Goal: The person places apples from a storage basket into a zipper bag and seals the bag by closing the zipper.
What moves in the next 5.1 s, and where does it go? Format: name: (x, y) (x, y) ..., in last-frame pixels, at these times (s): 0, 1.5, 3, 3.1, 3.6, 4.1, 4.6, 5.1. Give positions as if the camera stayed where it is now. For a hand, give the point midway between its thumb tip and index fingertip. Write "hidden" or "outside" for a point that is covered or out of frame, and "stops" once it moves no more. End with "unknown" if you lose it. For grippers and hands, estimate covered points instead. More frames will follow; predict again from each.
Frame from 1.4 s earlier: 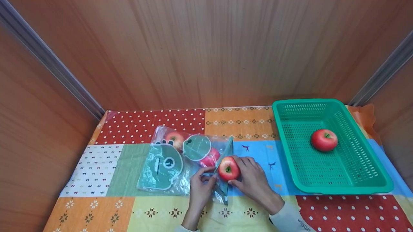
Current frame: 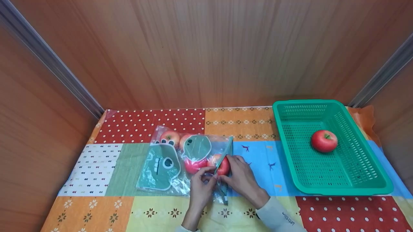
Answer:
right hand: (218, 165) (227, 168) (297, 163) (302, 162) (320, 153) (322, 143) (323, 142) (318, 139)

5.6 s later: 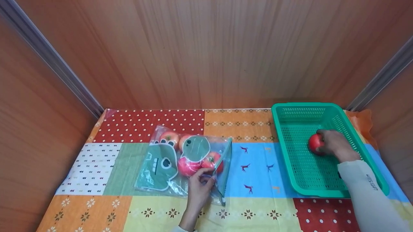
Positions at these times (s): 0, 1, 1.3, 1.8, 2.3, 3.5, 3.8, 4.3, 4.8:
red apple: (318, 144) (316, 149) (314, 151) (313, 153) (312, 154) (307, 158) (306, 160) (305, 163) (304, 163)
right hand: (315, 140) (310, 145) (308, 147) (306, 151) (305, 152) (300, 157) stops

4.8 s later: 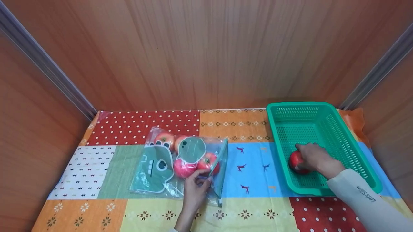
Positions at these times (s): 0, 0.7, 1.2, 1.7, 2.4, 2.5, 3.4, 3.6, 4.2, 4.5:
red apple: (299, 162) (306, 164) (310, 157) (303, 154) (279, 158) (275, 160) (248, 172) (243, 173) (233, 174) (230, 174)
right hand: (294, 158) (301, 163) (308, 159) (301, 158) (276, 161) (272, 162) (244, 175) (239, 175) (229, 175) (226, 175)

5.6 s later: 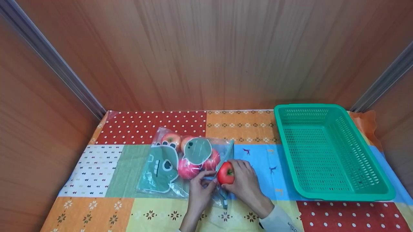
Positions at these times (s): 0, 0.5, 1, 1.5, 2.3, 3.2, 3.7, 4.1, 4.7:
red apple: (226, 173) (225, 172) (223, 171) (220, 169) (214, 167) stops
right hand: (221, 173) (219, 171) (219, 171) (216, 169) (214, 169) (216, 167) (232, 152) (231, 144) (228, 141)

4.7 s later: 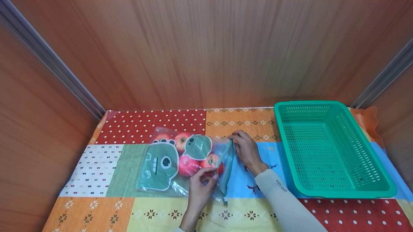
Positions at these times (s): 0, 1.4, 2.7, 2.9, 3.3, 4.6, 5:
clear zipper bag with green dinosaur print: (185, 163) (185, 163) (185, 163) (186, 163) (190, 161) (194, 152) (199, 151)
red apple: (212, 165) (212, 165) (212, 165) (212, 165) (216, 167) (210, 157) (210, 154)
left hand: (213, 173) (217, 186) (215, 201) (214, 199) (212, 187) (184, 165) (182, 160)
right hand: (228, 139) (228, 140) (228, 140) (230, 139) (234, 139) (242, 143) (247, 143)

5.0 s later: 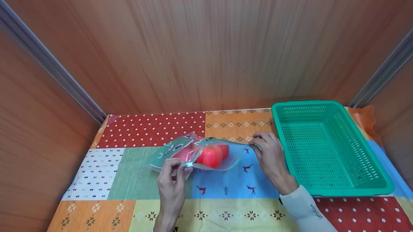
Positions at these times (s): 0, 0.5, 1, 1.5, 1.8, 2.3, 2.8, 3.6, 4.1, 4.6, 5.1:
clear zipper bag with green dinosaur print: (199, 153) (207, 154) (214, 155) (219, 155) (222, 155) (227, 154) (233, 152) (242, 152) (246, 155) (249, 157) (252, 161)
red apple: (210, 157) (208, 158) (204, 161) (205, 162) (208, 163) (215, 163) (223, 164) (234, 166) (237, 168) (241, 173) (244, 179)
left hand: (182, 163) (180, 159) (180, 157) (179, 154) (179, 151) (180, 148) (185, 143) (191, 140) (194, 141) (200, 150) (207, 156)
right hand: (246, 145) (255, 143) (263, 140) (268, 139) (271, 137) (280, 133) (292, 128) (305, 127) (307, 127) (307, 130) (304, 137)

